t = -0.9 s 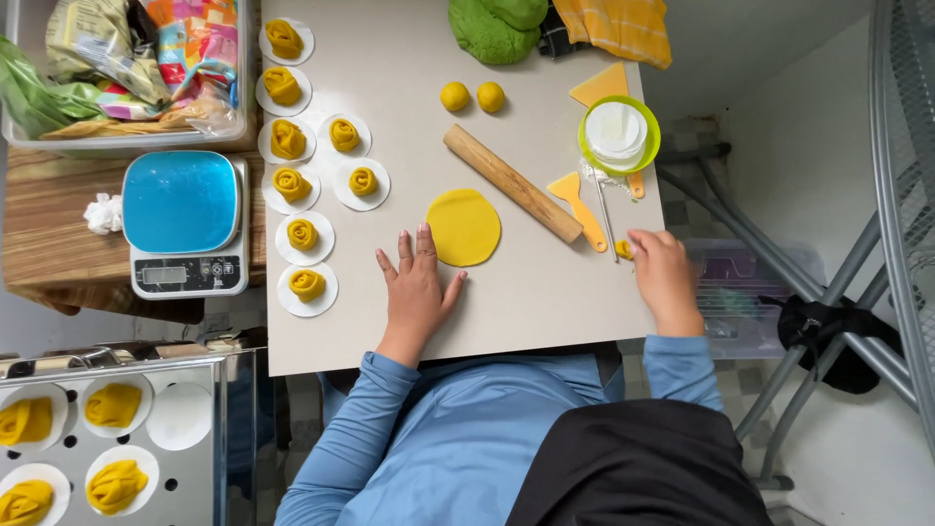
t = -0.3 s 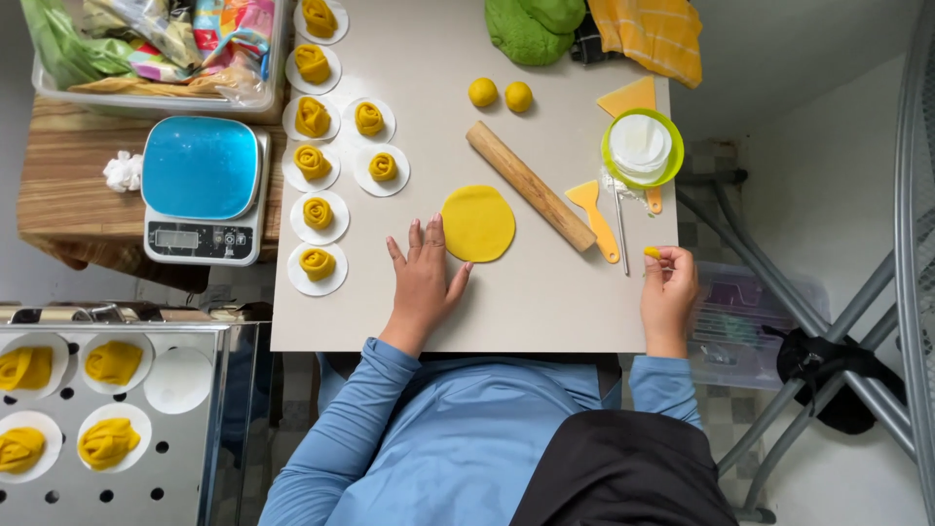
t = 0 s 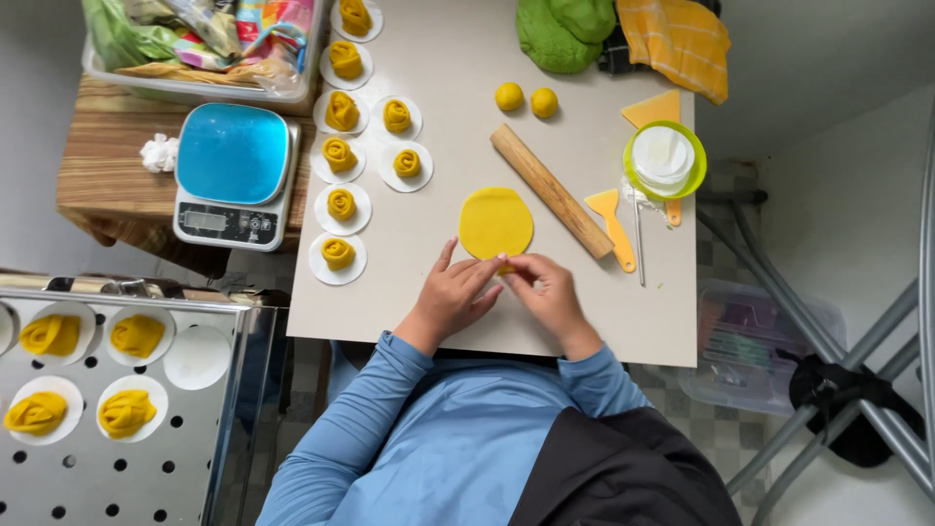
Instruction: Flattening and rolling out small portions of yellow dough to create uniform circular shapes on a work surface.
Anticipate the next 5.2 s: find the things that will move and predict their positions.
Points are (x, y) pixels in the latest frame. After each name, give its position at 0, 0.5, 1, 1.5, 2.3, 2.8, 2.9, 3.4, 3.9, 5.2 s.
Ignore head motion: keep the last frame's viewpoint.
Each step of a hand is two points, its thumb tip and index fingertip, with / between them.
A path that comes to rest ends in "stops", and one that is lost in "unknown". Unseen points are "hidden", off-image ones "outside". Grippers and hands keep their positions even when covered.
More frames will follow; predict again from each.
small piece of yellow dough: (504, 267) (489, 261) (461, 241) (497, 222) (505, 227) (502, 228) (503, 227) (503, 227) (501, 228) (483, 221)
left hand: (500, 286)/(505, 256) (483, 264)/(486, 258) (463, 243)/(462, 235) (496, 223)/(500, 216) (502, 230)/(504, 228) (495, 229)/(494, 229) (495, 228)/(494, 228) (500, 229)/(504, 222) (490, 223)/(494, 217) (484, 219)/(485, 211)
right hand: (502, 275)/(506, 260) (488, 257)/(487, 260) (501, 219)/(499, 218) (501, 227)/(499, 214) (512, 223)/(510, 222) (512, 221)/(509, 220) (510, 219)/(509, 220) (508, 225)/(507, 223) (510, 220)/(510, 218) (507, 234)/(492, 229)

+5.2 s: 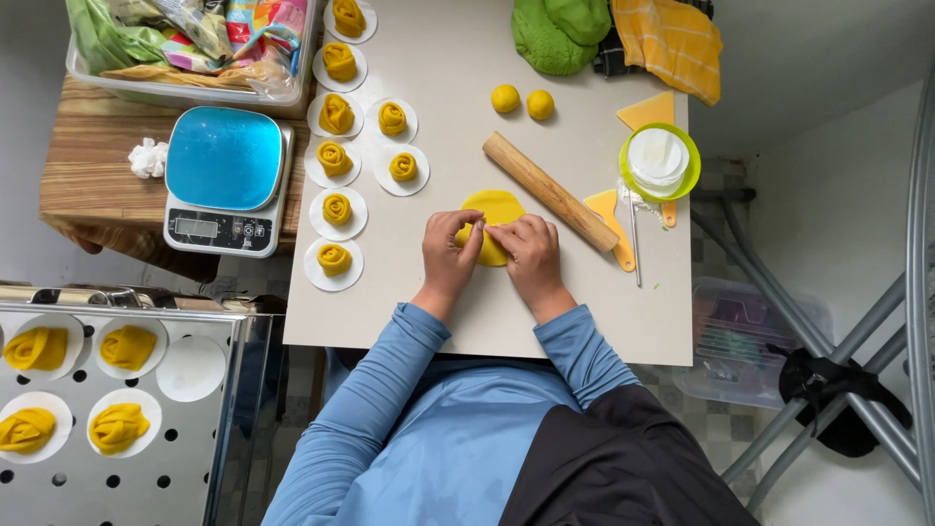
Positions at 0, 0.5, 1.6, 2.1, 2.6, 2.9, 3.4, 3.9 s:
small piece of yellow dough: (479, 224) (480, 215) hidden hidden hidden (493, 228) (503, 223) (506, 230)
left hand: (480, 222)/(481, 214) (472, 220)/(478, 205) (494, 233)/(498, 229) (493, 231)/(495, 229) (490, 232)/(493, 226) (493, 229)/(491, 222) (499, 223)/(499, 224) (500, 230)/(499, 224)
right hand: (503, 236)/(488, 232) (493, 227)/(492, 224) (505, 222)/(499, 215) (504, 234)/(495, 220) (501, 226)/(498, 221) (502, 228)/(497, 226) (513, 236)/(504, 214) (516, 228)/(513, 204)

